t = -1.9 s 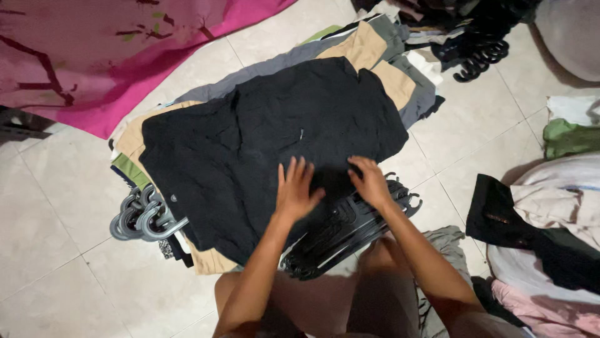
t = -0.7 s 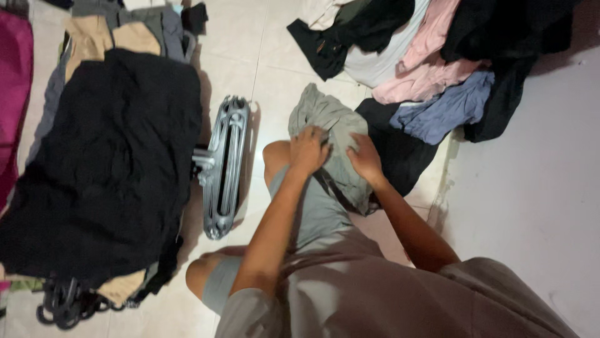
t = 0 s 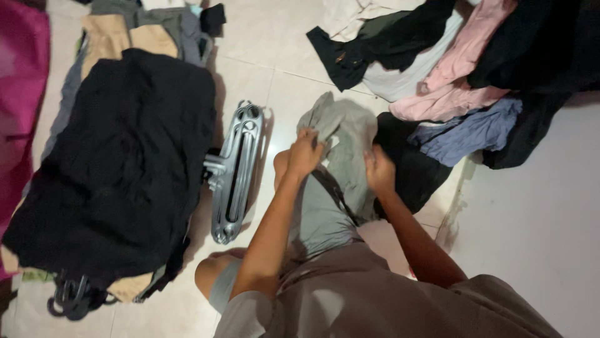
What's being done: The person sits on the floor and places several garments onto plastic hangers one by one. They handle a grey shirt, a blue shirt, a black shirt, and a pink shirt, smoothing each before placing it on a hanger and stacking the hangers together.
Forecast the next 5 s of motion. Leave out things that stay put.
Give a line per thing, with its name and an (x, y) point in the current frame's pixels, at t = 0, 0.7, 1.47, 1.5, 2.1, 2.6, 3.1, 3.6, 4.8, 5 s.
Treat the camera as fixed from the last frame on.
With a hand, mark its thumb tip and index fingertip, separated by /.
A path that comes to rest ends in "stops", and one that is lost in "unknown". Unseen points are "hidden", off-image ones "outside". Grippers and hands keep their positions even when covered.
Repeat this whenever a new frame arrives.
grey shorts: (342, 146) (330, 98) (285, 157) (286, 156) (266, 173) (265, 176) (262, 172) (265, 172) (226, 207) (222, 211)
left hand: (321, 143)/(316, 133) (352, 181)/(316, 147) (219, 228)/(211, 231) (213, 232)/(206, 236) (202, 266)/(157, 265) (194, 267)/(184, 247) (189, 271)/(182, 258) (211, 272)/(191, 271) outside outside
right hand: (367, 153)/(372, 149) (337, 95)/(329, 89) (256, 228)/(247, 203) (257, 224)/(247, 201) (256, 186)/(233, 182) (255, 220)/(248, 204) (255, 246)/(249, 227) (251, 237)/(236, 229) (269, 170)/(244, 171) (273, 190)/(236, 200)

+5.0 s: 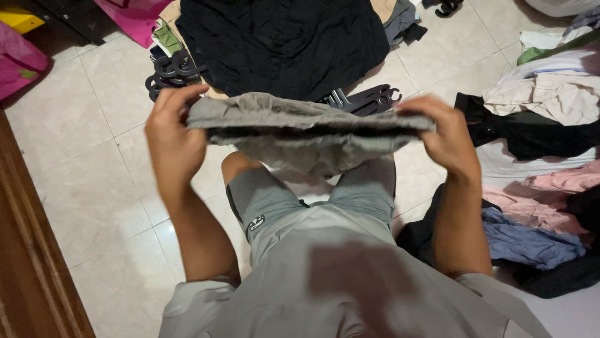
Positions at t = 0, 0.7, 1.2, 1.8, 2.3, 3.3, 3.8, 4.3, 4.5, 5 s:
grey shorts: (314, 131) (279, 212) (302, 179) (305, 173) (311, 171) (298, 156) (297, 161) (289, 135) (291, 140) (294, 144)
black plastic hanger: hidden hidden hidden hidden hidden hidden hidden (336, 110) (344, 111) (394, 111)
black plastic hanger: hidden hidden hidden hidden hidden hidden hidden hidden (376, 100) (358, 112)
left hand: (197, 121)/(204, 87) (186, 195)/(201, 179) (263, 138)/(270, 131) (273, 151)/(278, 134) (262, 163)/(268, 149) (231, 148)/(229, 143) (260, 161)/(256, 150) (269, 144)/(269, 135) (268, 144)/(267, 132) (257, 125)/(255, 111)
right hand: (419, 128)/(399, 108) (408, 205)/(385, 203) (362, 167)/(354, 157) (345, 142)/(350, 134) (381, 126)/(385, 118) (380, 153)/(370, 152) (355, 127)/(352, 127) (353, 101)/(349, 95) (367, 115)/(367, 103) (408, 125)/(417, 132)

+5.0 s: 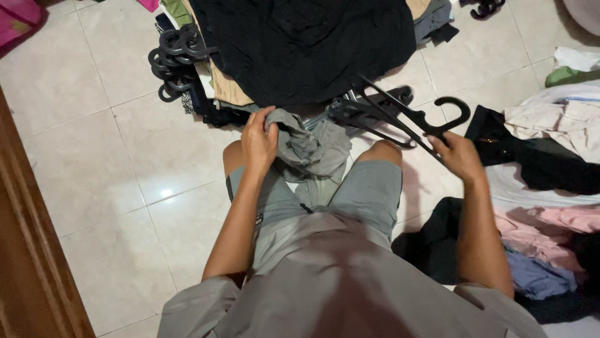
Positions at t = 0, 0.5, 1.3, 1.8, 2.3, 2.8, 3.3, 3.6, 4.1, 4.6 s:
grey shorts: (309, 148) (312, 152) (287, 152) (279, 160) (282, 151) (308, 183) (315, 170) (322, 169) (321, 170) (312, 176)
black plastic hanger: (417, 122) (344, 103) (310, 118) (303, 141) (300, 146) (301, 160) (302, 152) (305, 147) stops
left hand: (272, 124)/(272, 108) (282, 125)/(282, 113) (221, 114)/(214, 105) (216, 110)/(211, 105) (253, 131)/(245, 121) (305, 162)/(287, 158) (283, 154)/(256, 157) (277, 150)/(251, 154) (275, 143)/(249, 152) (279, 143)/(255, 149)
right hand: (430, 140)/(438, 148) (376, 129)/(349, 127) (347, 122)/(336, 132) (332, 149)/(326, 165) (323, 152)/(323, 160) (326, 168)/(334, 172) (379, 168)/(389, 162) (391, 162)/(402, 160) (384, 166)/(394, 164) (376, 181)/(386, 179)

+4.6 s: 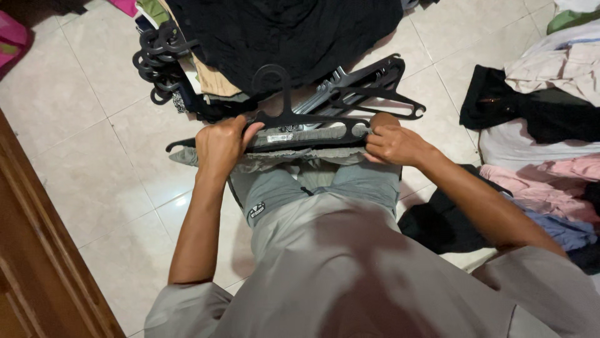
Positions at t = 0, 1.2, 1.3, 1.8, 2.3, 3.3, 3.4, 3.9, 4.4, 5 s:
grey shorts: (300, 155) (278, 140) (275, 131) (266, 133) (300, 116) (288, 157) (287, 155) (289, 125) (348, 14) outside
black plastic hanger: (286, 125) (291, 115) (286, 113) (236, 125) (282, 167) (231, 134) (229, 132) (228, 109) (259, 55) (210, 39)
left hand: (262, 124)/(238, 133) (246, 118)/(194, 110) (267, 126)/(217, 121) (259, 146)/(251, 124) (281, 201)/(288, 179) (226, 158)/(227, 159) (224, 156)/(225, 160) (225, 129)/(225, 121) (265, 76)/(268, 89) (224, 53)/(229, 64)
right hand: (367, 153)/(376, 149) (352, 150)/(350, 148) (342, 151)/(341, 146) (301, 168)/(293, 155) (279, 71)/(269, 64) (341, 155)/(328, 161) (352, 149)/(337, 154) (347, 157)/(350, 151) (421, 12)/(426, 3) outside

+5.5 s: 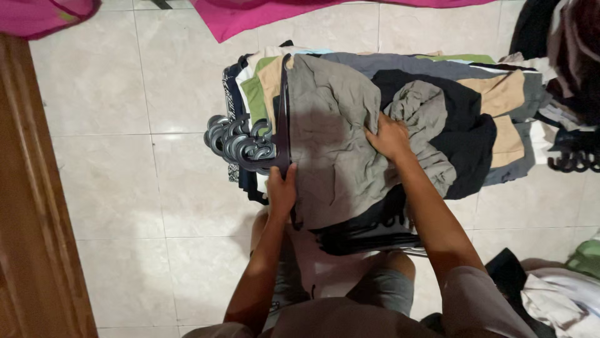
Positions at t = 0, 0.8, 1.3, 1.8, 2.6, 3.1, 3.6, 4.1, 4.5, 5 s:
grey shorts: (352, 146) (347, 153) (365, 147) (328, 135) (345, 151) (348, 129) (351, 106) (339, 101) (365, 127) (386, 141)
black plastic hanger: (281, 150) (259, 129) stops
left hand: (294, 166)/(286, 176) (366, 127)/(368, 125) (360, 109)/(360, 90) (386, 125)/(393, 116) (421, 141)/(425, 122) (428, 107)/(434, 78) (426, 114)/(434, 85) (417, 99)/(427, 77) (418, 181)/(414, 166) (424, 153)/(443, 145)
right hand: (364, 131)/(374, 115) (389, 159)/(396, 141) (482, 147)/(502, 140) (445, 137)/(447, 133) (477, 176)/(479, 170) (532, 107)/(537, 95) (434, 104)/(455, 87) (433, 110)/(443, 96) (433, 199)/(439, 193) (548, 194)/(554, 191)

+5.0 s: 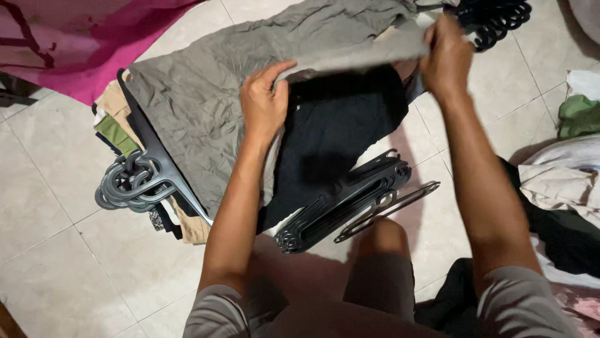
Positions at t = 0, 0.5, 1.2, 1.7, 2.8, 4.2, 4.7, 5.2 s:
grey shorts: (244, 94) (270, 89) (257, 89) (258, 97) stops
left hand: (283, 84)/(292, 65) (324, 128)/(335, 113) (361, 60)/(362, 29) (360, 67)/(358, 41) (226, 134)/(206, 108) (184, 176)/(167, 151) (283, 293)/(279, 277) (378, 322)/(382, 307)
right hand: (435, 50)/(433, 43) (391, 75)/(392, 70) (362, 31)/(377, 8) (363, 42)/(376, 20) (234, 165)/(234, 149) (189, 244)/(183, 216) (317, 292)/(312, 273) (388, 337)/(401, 319)

